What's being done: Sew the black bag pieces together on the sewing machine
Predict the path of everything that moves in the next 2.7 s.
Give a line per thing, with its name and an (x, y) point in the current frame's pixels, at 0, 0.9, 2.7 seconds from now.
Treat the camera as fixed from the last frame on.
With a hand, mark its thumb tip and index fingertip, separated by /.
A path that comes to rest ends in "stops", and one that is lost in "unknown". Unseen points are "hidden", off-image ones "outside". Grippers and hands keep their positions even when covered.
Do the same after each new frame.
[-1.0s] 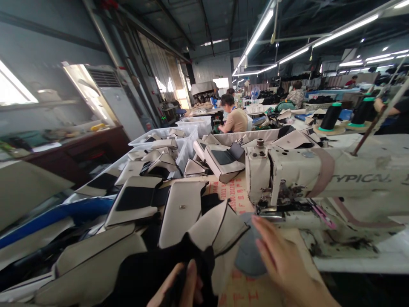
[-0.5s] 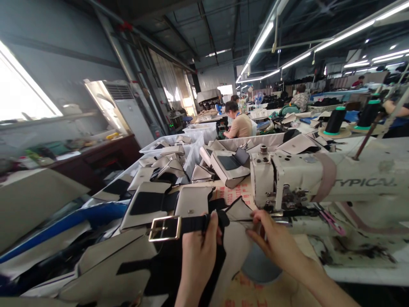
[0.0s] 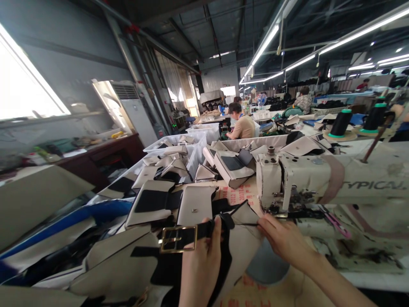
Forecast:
black and beige bag piece: (217, 256) (221, 270) outside
black strap with gold buckle: (187, 236) (224, 271) outside
left hand: (220, 228)/(216, 234) (245, 250)/(247, 257) outside
right hand: (264, 229)/(260, 227) (279, 247)/(282, 251) outside/(252, 287)

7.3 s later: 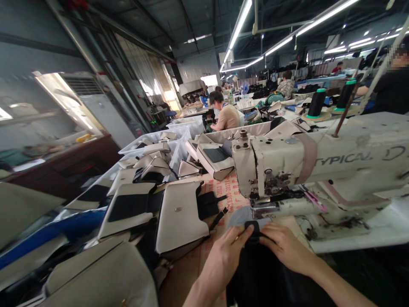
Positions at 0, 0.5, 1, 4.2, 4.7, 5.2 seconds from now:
black and beige bag piece: (259, 271) (256, 265) (259, 263) hidden hidden (266, 241)
left hand: (241, 240)/(254, 228) (242, 235)/(257, 227) (247, 228)/(255, 227) unknown
right hand: (260, 238)/(257, 241) (261, 234)/(253, 224) (264, 232)/(256, 231) unknown

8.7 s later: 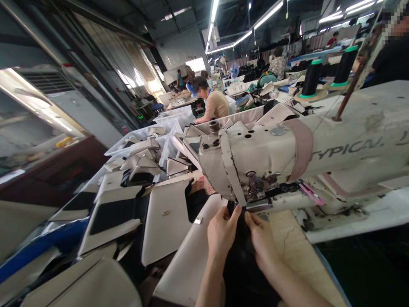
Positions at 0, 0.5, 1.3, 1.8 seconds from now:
right hand: (245, 214)/(239, 216) (244, 213)/(240, 218) (392, 209)/(394, 185) (328, 235)/(320, 227)

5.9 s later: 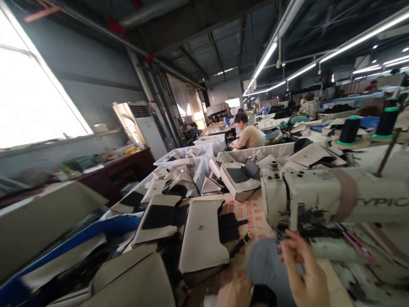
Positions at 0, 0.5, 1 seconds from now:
black and beige bag piece: (256, 297) (256, 294) outside
left hand: outside/(259, 294) (273, 304)/(265, 285) outside/(255, 299)
right hand: (288, 252)/(290, 235) (279, 260)/(280, 249) (279, 288)/(268, 279)

